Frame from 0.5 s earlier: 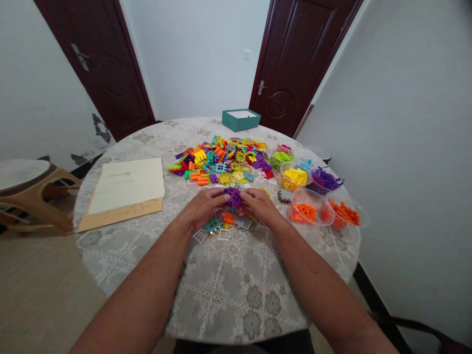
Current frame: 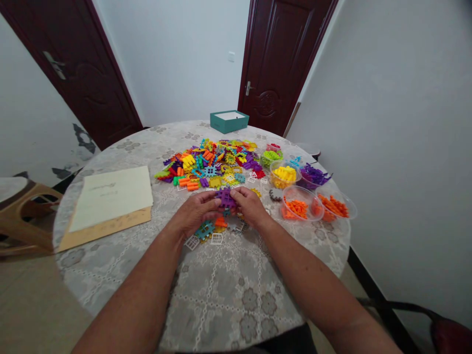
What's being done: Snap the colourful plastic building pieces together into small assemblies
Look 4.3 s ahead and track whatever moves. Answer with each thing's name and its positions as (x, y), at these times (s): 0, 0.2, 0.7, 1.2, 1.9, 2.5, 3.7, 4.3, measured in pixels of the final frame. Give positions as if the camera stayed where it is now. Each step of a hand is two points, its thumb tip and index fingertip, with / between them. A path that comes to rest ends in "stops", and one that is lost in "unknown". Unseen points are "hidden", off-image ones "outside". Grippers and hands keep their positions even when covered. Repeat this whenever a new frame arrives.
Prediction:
stack of purple building pieces: (226, 199) (227, 199) (224, 197) (226, 196) (230, 199) (229, 203) (210, 190) (212, 189)
left hand: (223, 201)/(225, 195) (223, 202)/(225, 195) (224, 201)/(224, 192) (224, 199)/(224, 191) (224, 200)/(221, 196) (228, 206)/(229, 203) (213, 194)/(215, 190) (215, 194)/(215, 190)
right hand: (230, 192)/(230, 195) (231, 191)/(231, 194) (227, 193)/(227, 194) (229, 197)/(230, 196) (236, 198)/(233, 197) (231, 203)/(229, 203) unknown

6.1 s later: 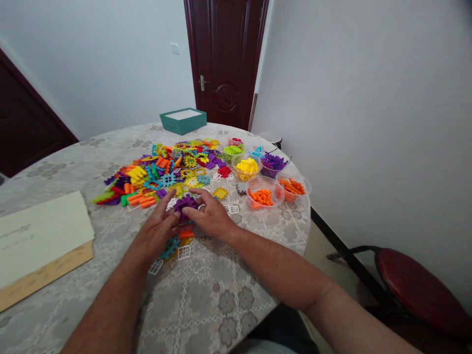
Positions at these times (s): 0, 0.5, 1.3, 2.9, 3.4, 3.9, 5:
stack of purple building pieces: (185, 206) (185, 207) (187, 206) (273, 157) hidden hidden hidden
right hand: (184, 210)/(188, 191) (188, 207)/(184, 195) (189, 206)/(186, 195) (276, 153)/(276, 153) (284, 148)/(280, 145) (224, 254)/(214, 234) (208, 227)/(211, 210)

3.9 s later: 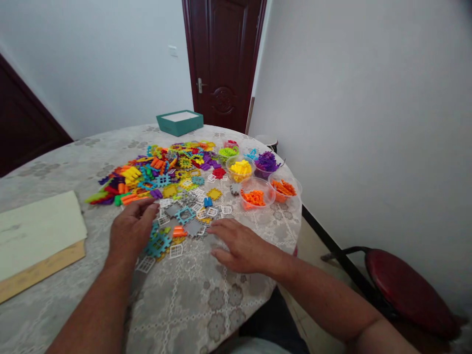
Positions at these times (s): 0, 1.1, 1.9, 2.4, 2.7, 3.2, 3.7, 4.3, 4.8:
orange ridged block: (179, 232) (179, 232) (170, 229) (170, 223) (163, 225) (157, 226) (157, 224) (158, 229) hidden
grey square plate: (193, 227) hidden (191, 232) (187, 237) (179, 246) stops
teal lattice piece: (159, 243) (159, 243) (161, 230) hidden hidden hidden hidden hidden hidden
left hand: (154, 206)/(151, 203) (164, 269)/(142, 238) (180, 238)/(169, 211) (184, 222)/(173, 204) (174, 223)/(171, 211) (165, 225)/(170, 213) (170, 220)/(169, 212) (177, 223)/(176, 213) (193, 248)/(194, 235)
right hand: (212, 253)/(203, 234) (199, 228)/(202, 211) (203, 225)/(192, 216) (196, 235)/(188, 226) (192, 242)/(180, 231) (193, 240)/(186, 228) (197, 235)/(193, 231) (211, 222)/(203, 214) (230, 216)/(226, 214)

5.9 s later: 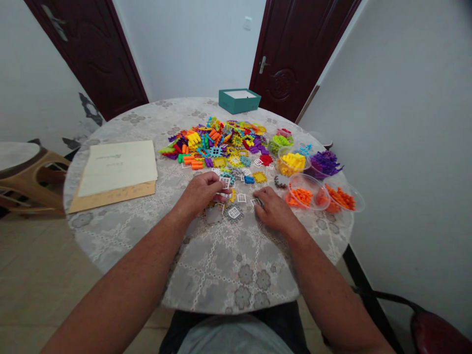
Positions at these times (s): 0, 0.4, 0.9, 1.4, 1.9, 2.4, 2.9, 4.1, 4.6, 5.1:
white window piece: (225, 182) (229, 183) (232, 191) (236, 196) (225, 180) (227, 183) (226, 186) (231, 191) (231, 193) (220, 179)
white window piece: (257, 202) (259, 202) (242, 194) hidden hidden hidden hidden hidden hidden hidden
left hand: (229, 183)/(222, 187) (231, 187)/(227, 186) (234, 194)/(234, 186) (239, 200)/(245, 194) (224, 184)/(223, 176) (226, 187)/(227, 177) (226, 188)/(228, 180) (232, 191)/(236, 186) (235, 196)/(242, 190) (221, 185)/(223, 170)
right hand: (258, 205)/(253, 196) (258, 205)/(257, 201) (245, 194)/(245, 189) (241, 197)/(237, 190) (245, 202)/(243, 195) (246, 203)/(243, 193) (247, 205)/(244, 197) (238, 191)/(233, 189) (235, 194)/(231, 189) (236, 207)/(234, 202)

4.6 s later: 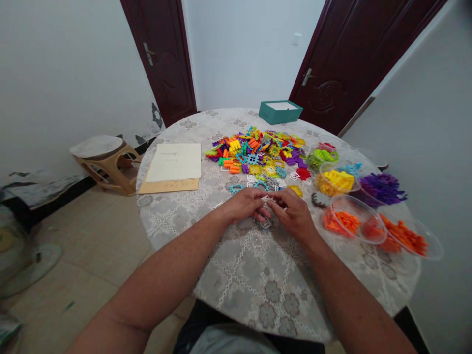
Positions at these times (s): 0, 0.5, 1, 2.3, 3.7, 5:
white window piece: (266, 201) (256, 185) (255, 187) (261, 194) (257, 189) (259, 195)
white window piece: (265, 221) (265, 221) (269, 215) (272, 200) (271, 197) (276, 199)
left hand: (270, 204)/(277, 200) (257, 190)/(260, 177) (257, 191)/(259, 179) (264, 200)/(269, 191) (267, 194)/(267, 189) (270, 199)/(266, 201)
right hand: (270, 202)/(266, 197) (269, 216)/(267, 210) (272, 218)/(270, 208) (272, 202)/(270, 198) (279, 190)/(275, 194) (272, 202)/(268, 203)

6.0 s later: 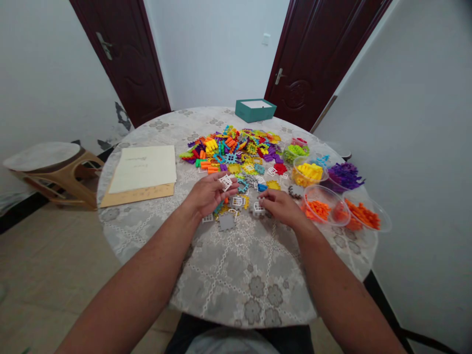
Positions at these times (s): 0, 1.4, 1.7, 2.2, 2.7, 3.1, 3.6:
blue ridged block: (262, 187) hidden hidden hidden (262, 187) (251, 199) (253, 203)
white window piece: (225, 182) (230, 184) (240, 192) (235, 188) (220, 178) (221, 179) (225, 181)
white window piece: (258, 206) (251, 221) stops
left hand: (228, 187)/(230, 174) (232, 185)/(232, 177) (238, 194)/(243, 187) (236, 191)/(240, 184) (220, 181)/(219, 173) (220, 179)/(221, 171) (224, 176)/(228, 176)
right hand: (260, 200)/(257, 199) (257, 191)/(257, 193) (254, 193)/(252, 194) (263, 190)/(258, 186) (263, 190)/(263, 177) (254, 197)/(253, 189) (260, 186)/(258, 186)

